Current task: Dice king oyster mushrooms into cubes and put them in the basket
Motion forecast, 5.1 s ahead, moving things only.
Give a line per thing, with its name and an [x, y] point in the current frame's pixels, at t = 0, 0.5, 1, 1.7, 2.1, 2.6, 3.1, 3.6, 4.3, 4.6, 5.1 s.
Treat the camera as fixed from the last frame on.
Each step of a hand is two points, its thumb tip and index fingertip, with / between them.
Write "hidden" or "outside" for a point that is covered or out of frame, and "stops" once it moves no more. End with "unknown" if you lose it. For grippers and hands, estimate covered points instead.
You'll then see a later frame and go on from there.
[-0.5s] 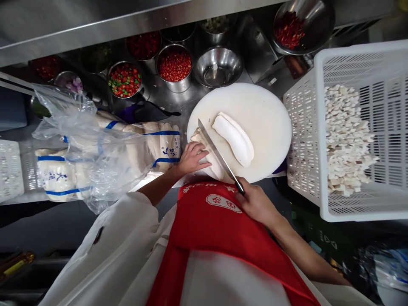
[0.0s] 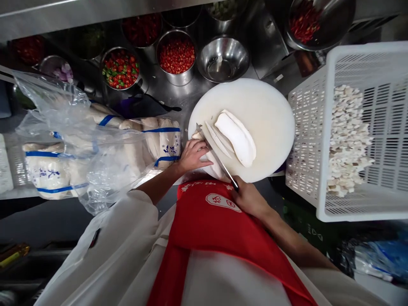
steel cleaver with black handle: [219, 160] [219, 159] [214, 157] [219, 166] [233, 163] [291, 163] [299, 153] [237, 154] [235, 150] [235, 149] [240, 151]
cut king oyster mushroom: [212, 155] [212, 155] [211, 154] [212, 154] [213, 153] [235, 133] stops
cut king oyster mushroom: [237, 137] [237, 137] [237, 137] [237, 137] [237, 137] [238, 144] [252, 85] [210, 142] [220, 151] stops
left hand: [212, 165]/[208, 153] [210, 165]/[206, 154] [210, 164]/[205, 154] [212, 167]/[206, 151] [211, 168]/[207, 155] [232, 146]/[239, 136] [248, 101]/[238, 85] [205, 143]/[205, 135] [219, 165]/[219, 151] [223, 167]/[221, 154] [222, 162]/[218, 149]
right hand: [233, 193]/[227, 182] [234, 192]/[227, 181] [232, 191]/[226, 184] [233, 201]/[229, 191] [246, 206]/[240, 189] [281, 205]/[277, 195] [282, 195]/[283, 195] [255, 183]/[248, 179] [251, 182]/[242, 170] [251, 181]/[243, 169] [256, 184]/[249, 171]

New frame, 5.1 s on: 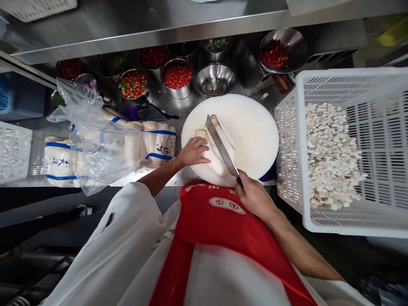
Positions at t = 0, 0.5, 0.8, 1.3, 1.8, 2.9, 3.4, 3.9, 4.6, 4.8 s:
steel cleaver with black handle: [224, 151] [224, 158] [220, 155] [215, 155] [217, 156] [218, 154] [206, 141] [215, 158] [209, 151] [207, 149]
right hand: [236, 181]/[232, 171] [235, 190]/[232, 179] [230, 186]/[228, 176] [229, 186]/[226, 177] [229, 184]/[228, 183] [230, 185]/[228, 181] [218, 168]/[218, 168] [227, 186]/[226, 182] [222, 179]/[222, 179] [221, 178]/[220, 177]

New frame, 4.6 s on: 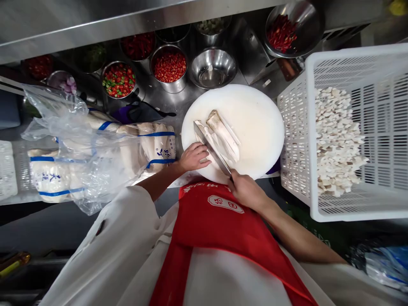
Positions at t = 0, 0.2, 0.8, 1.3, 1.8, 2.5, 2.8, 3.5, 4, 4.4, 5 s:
steel cleaver with black handle: [213, 151] [211, 149] [242, 156] [274, 167] [269, 146] [263, 139] [262, 147] [249, 135] [250, 139] [238, 124] [237, 127]
cut king oyster mushroom: [224, 134] [224, 134] [215, 144] [222, 137] [224, 131] [221, 134] [219, 135] [216, 135] stops
left hand: [210, 162]/[207, 156] [209, 162]/[207, 156] [206, 156]/[213, 148] [216, 149]/[231, 126] [232, 141]/[220, 117] [236, 144]/[225, 122] [236, 143]/[226, 122] [236, 141]/[226, 122] [233, 148]/[221, 123] [233, 147]/[220, 122] [229, 148]/[215, 124]
right hand: [229, 180]/[228, 179] [228, 179]/[227, 177] [253, 197]/[248, 187] [272, 200]/[266, 197] [275, 175]/[271, 163] [270, 170]/[265, 159] [273, 173]/[266, 167] [261, 162]/[257, 158] [264, 168]/[260, 164] [248, 151]/[246, 146] [247, 155]/[245, 151]

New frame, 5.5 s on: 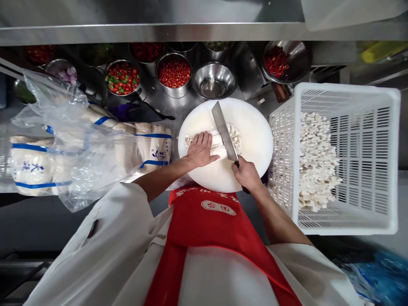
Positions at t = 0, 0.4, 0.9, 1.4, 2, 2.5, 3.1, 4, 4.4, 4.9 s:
steel cleaver with black handle: [226, 137] [230, 153] [230, 146] [221, 140] [217, 140] [211, 141] [206, 142] [206, 155] [202, 147] [199, 149]
left hand: [218, 157]/[210, 134] [216, 158]/[207, 136] [213, 158]/[203, 134] [212, 158]/[203, 135] [208, 157]/[199, 136] [203, 153]/[199, 138] [196, 147]/[196, 146] [190, 146]/[191, 147] [190, 149]/[192, 149] [188, 152]/[189, 151]
right hand: [233, 166]/[232, 161] [237, 180]/[235, 175] [238, 179]/[236, 173] [228, 170]/[227, 165] [223, 172]/[223, 166] [217, 170]/[217, 165] [213, 171]/[213, 165] [215, 185]/[214, 183] [211, 178]/[210, 175] [206, 178]/[206, 175]

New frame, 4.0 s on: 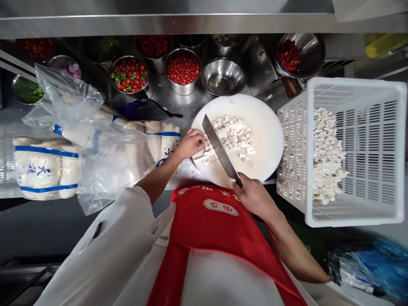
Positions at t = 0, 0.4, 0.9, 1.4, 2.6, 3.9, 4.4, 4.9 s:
steel cleaver with black handle: [221, 151] [217, 144] [213, 146] [208, 159] [204, 162] [267, 151] [255, 151] [284, 179]
cut king oyster mushroom: [225, 140] [227, 140] [229, 140] [228, 143] [228, 143] [228, 143] [228, 143] [241, 142]
left hand: [203, 143]/[204, 144] [204, 145]/[205, 146] [201, 149]/[202, 148] [195, 164]/[196, 161] [197, 168]/[196, 165] [190, 130]/[186, 127] [183, 109]/[183, 107] [226, 151]/[221, 137]
right hand: [233, 181]/[231, 179] [227, 174]/[225, 171] [222, 174]/[220, 172] [224, 185]/[222, 182] [220, 189]/[217, 186] [262, 188]/[260, 178] [258, 193]/[253, 171] [289, 218]/[282, 202]

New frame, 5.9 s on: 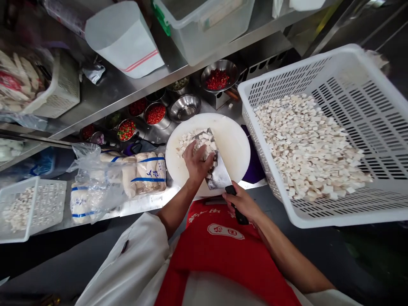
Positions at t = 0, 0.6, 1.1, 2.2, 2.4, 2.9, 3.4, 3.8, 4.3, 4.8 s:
steel cleaver with black handle: [218, 168] [324, 164] hidden [226, 162] [212, 159] [207, 151] [338, 131] [384, 123] [227, 181] [268, 159]
cut king oyster mushroom: [201, 148] [313, 139] [190, 136] [192, 156] [193, 157] [200, 148] [336, 115] hidden hidden hidden
left hand: [211, 153]/[205, 147] [347, 144]/[345, 133] [243, 107]/[249, 106] [197, 152]/[197, 139] [204, 149]/[205, 141] [213, 128]/[215, 126] [347, 88]/[345, 80] [272, 103]/[268, 105] [201, 172]/[198, 161] [266, 142]/[270, 137]
right hand: [223, 194]/[226, 191] [320, 187]/[331, 189] unknown

